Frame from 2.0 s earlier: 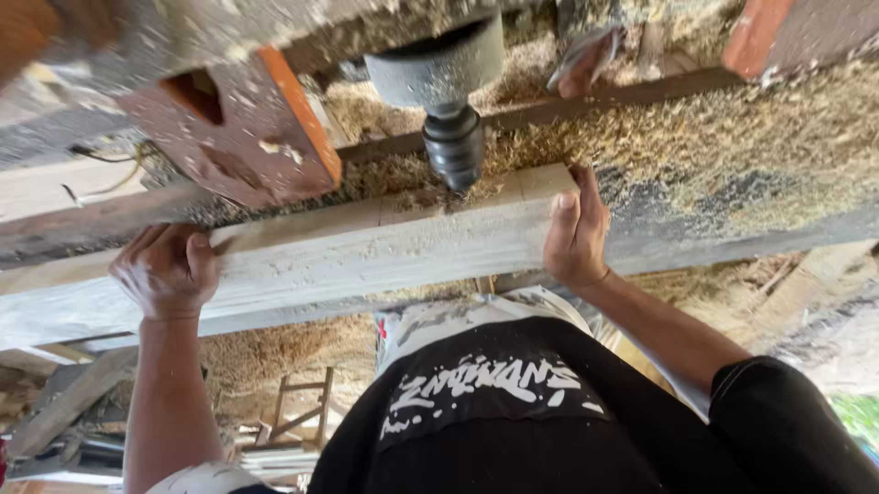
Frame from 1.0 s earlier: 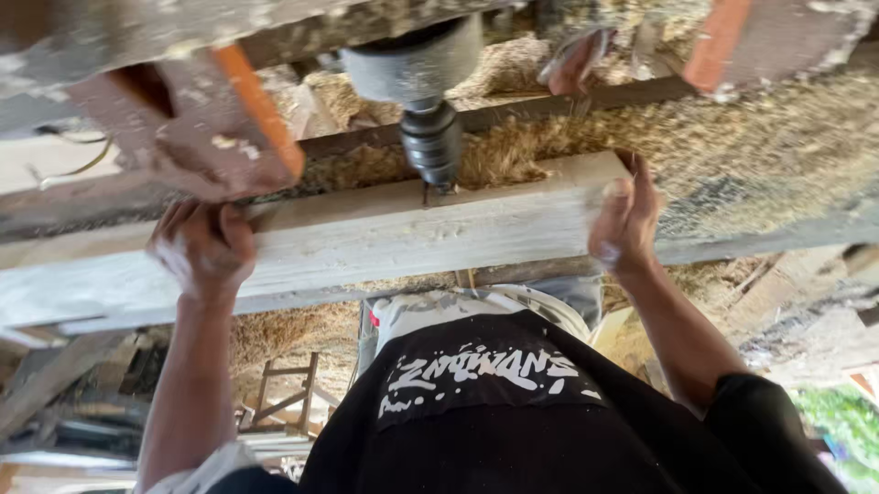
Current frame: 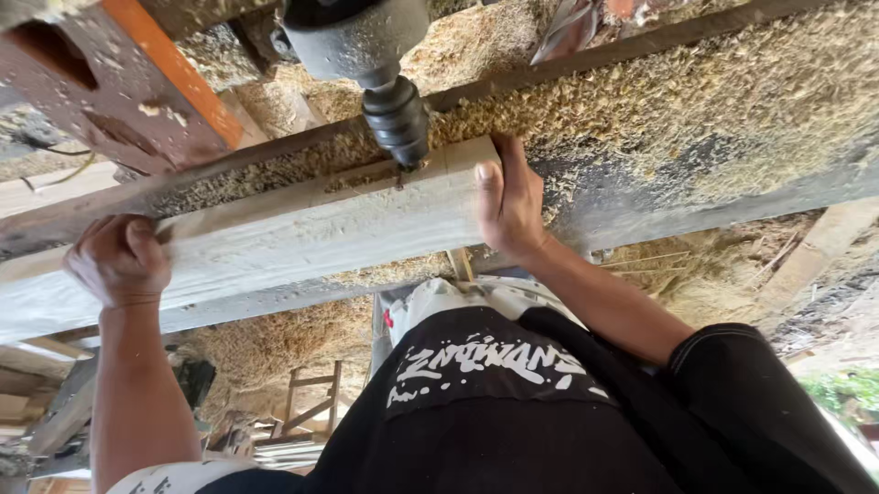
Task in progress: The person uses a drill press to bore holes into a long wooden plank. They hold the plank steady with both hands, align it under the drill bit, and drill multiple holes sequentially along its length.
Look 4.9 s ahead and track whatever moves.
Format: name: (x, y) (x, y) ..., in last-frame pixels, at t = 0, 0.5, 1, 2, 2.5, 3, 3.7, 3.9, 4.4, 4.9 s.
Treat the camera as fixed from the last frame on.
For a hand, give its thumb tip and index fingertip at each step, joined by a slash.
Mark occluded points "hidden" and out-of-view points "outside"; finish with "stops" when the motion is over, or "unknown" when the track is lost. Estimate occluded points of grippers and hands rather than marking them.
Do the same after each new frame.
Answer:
long pale wooden plank: (268, 242) (258, 247) (254, 248) (289, 267) (307, 298) (383, 311) (351, 285) (358, 280) (334, 281) (336, 270)
left hand: (129, 222)/(151, 235) (136, 229)/(163, 245) (159, 220)/(176, 226) (127, 252)/(151, 258) (228, 257)/(237, 270) (324, 314)/(310, 294) (387, 289)/(349, 283) (381, 287)/(347, 283) (374, 283)/(341, 279) (371, 283)/(339, 275)
right hand: (494, 164)/(487, 141) (507, 169)/(496, 138) (540, 136)/(526, 116) (494, 190)/(490, 163) (555, 222)/(545, 241) (685, 241)/(662, 219) (679, 238)/(690, 227) (632, 271)/(636, 261) (545, 298)/(571, 276) (589, 263)/(591, 233)

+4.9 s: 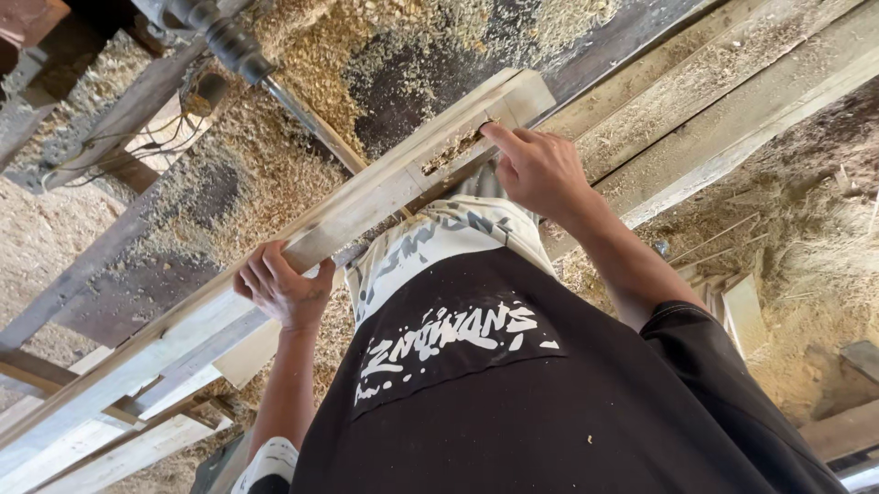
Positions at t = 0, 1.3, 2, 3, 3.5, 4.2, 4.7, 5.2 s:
long pale wooden plank: (282, 243) (276, 265) (261, 253) (284, 264) (374, 198) (416, 188) (411, 171) (352, 204)
left hand: (323, 253)/(283, 245) (264, 294)/(217, 279) (226, 285)/(200, 274) (207, 372)/(191, 380) (211, 353)/(196, 348) (275, 338)/(250, 316) (258, 296)/(216, 300) (308, 232)/(282, 243)
right hand: (502, 158)/(483, 124) (374, 274)/(360, 262) (295, 246)/(278, 235) (461, 141)/(438, 93) (452, 132)/(437, 124) (561, 77)/(532, 66) (608, 57)/(571, 23) (583, 25)/outside

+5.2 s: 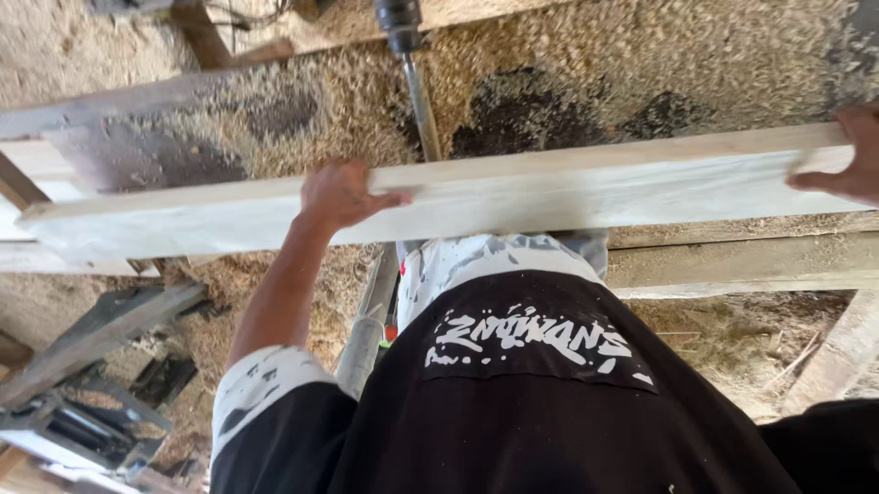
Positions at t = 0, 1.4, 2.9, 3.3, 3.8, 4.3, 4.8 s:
long pale wooden plank: (460, 196) (389, 226) (585, 181) (592, 170) (592, 168) (585, 163) (591, 174)
left hand: (409, 205)/(363, 195) (95, 247)/(83, 265) (359, 203)/(360, 211) (389, 185)/(390, 199) (391, 193)/(397, 200) (377, 188)/(389, 189) (374, 192)/(374, 179)
right hand: (777, 162)/(805, 123) (629, 145)/(644, 169) (827, 83)/(805, 104) (698, 94)/(696, 108) (561, 122)/(599, 148) (554, 117)/(589, 144) (545, 129)/(578, 158)

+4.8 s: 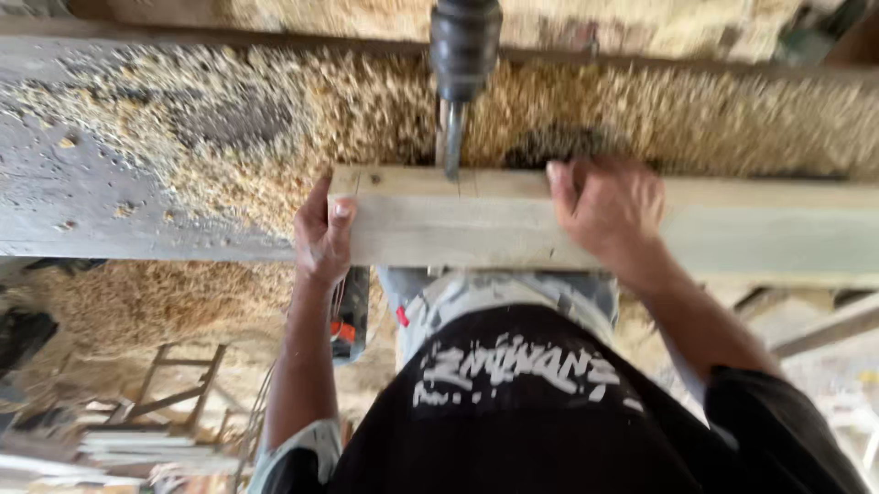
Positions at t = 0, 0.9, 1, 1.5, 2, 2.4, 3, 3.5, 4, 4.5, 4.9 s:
long pale wooden plank: (597, 224) (583, 214) (584, 215) (584, 208) (587, 202) (594, 199) (584, 197) (590, 190) (592, 184) (597, 174) (605, 167)
left hand: (346, 204)/(339, 173) (343, 204)/(358, 188) (343, 202)/(357, 186) (341, 200)/(353, 182) (342, 195)/(357, 184) (341, 192)/(359, 180) (342, 183)/(359, 172) (338, 175)/(353, 170) (339, 162)/(341, 146) (336, 151)/(351, 144) (339, 135)/(343, 147)
right hand: (556, 161)/(582, 196) (563, 149)/(591, 189) (563, 147)/(591, 188) (568, 143)/(594, 185) (572, 142)/(595, 186) (578, 137)/(596, 181) (583, 134)/(600, 179) (588, 123)/(602, 168) (594, 119)/(611, 170) (601, 102)/(615, 153) (626, 98)/(623, 122)

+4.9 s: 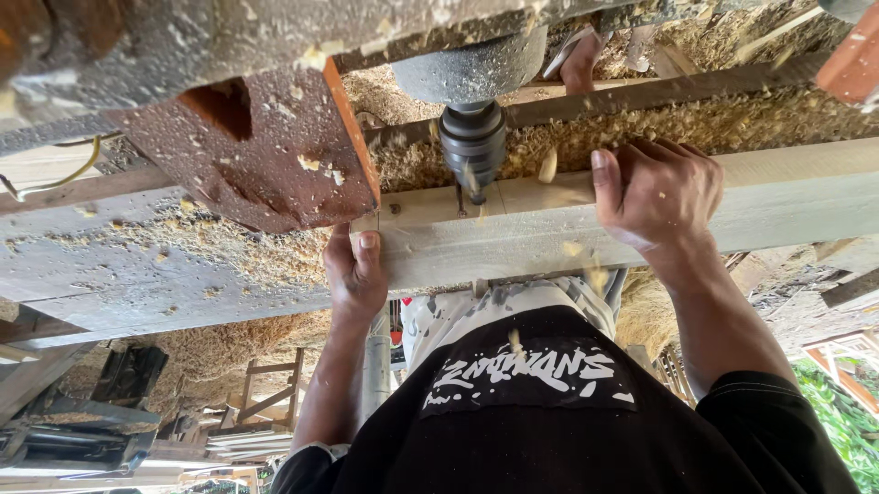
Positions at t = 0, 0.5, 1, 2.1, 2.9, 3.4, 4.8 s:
long pale wooden plank: (604, 222) (609, 219) (594, 231) (601, 218) (608, 277) (586, 278) (622, 270)
left hand: (368, 234)/(373, 227) (367, 227)/(375, 206) (357, 236)/(374, 235) (357, 233)/(371, 209) (405, 318)/(406, 282) (412, 348)/(397, 286) (421, 306)/(428, 287)
right hand: (615, 158)/(622, 166) (598, 139)/(624, 177) (595, 140)/(633, 183) (597, 132)/(628, 174) (580, 301)/(594, 231) (563, 277)/(603, 247) (586, 284)/(611, 228)

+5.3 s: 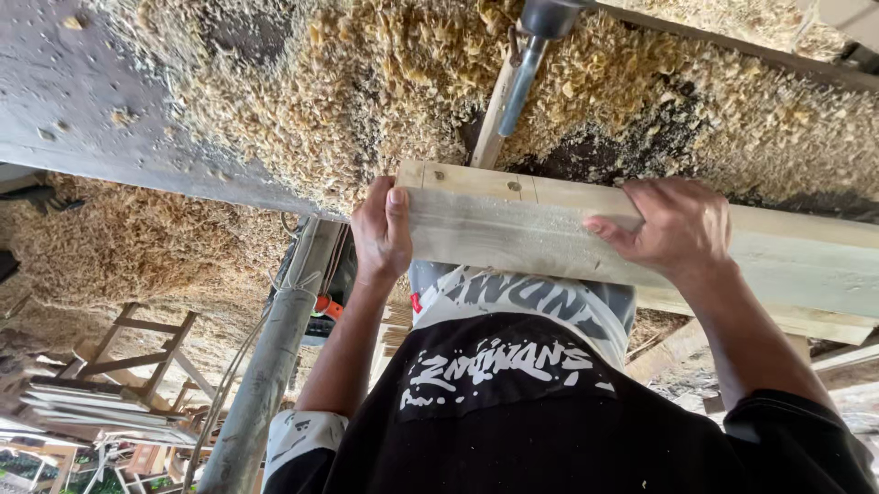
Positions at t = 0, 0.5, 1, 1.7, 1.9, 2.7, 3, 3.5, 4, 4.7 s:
long pale wooden plank: (625, 237) (649, 228) (658, 228) (650, 209) (644, 214) (632, 200) (633, 197) (638, 205) (668, 190) (644, 191)
left hand: (393, 189)/(401, 197) (388, 187)/(398, 192) (376, 193)/(390, 200) (403, 170)/(414, 183) (410, 168)/(418, 178) (422, 174)/(409, 145) (422, 176)/(406, 145) (426, 177)/(410, 148) (383, 189)/(369, 162) (419, 150)/(408, 126)
right hand: (592, 227)/(629, 191) (862, 266)/(864, 275) outside outside unknown

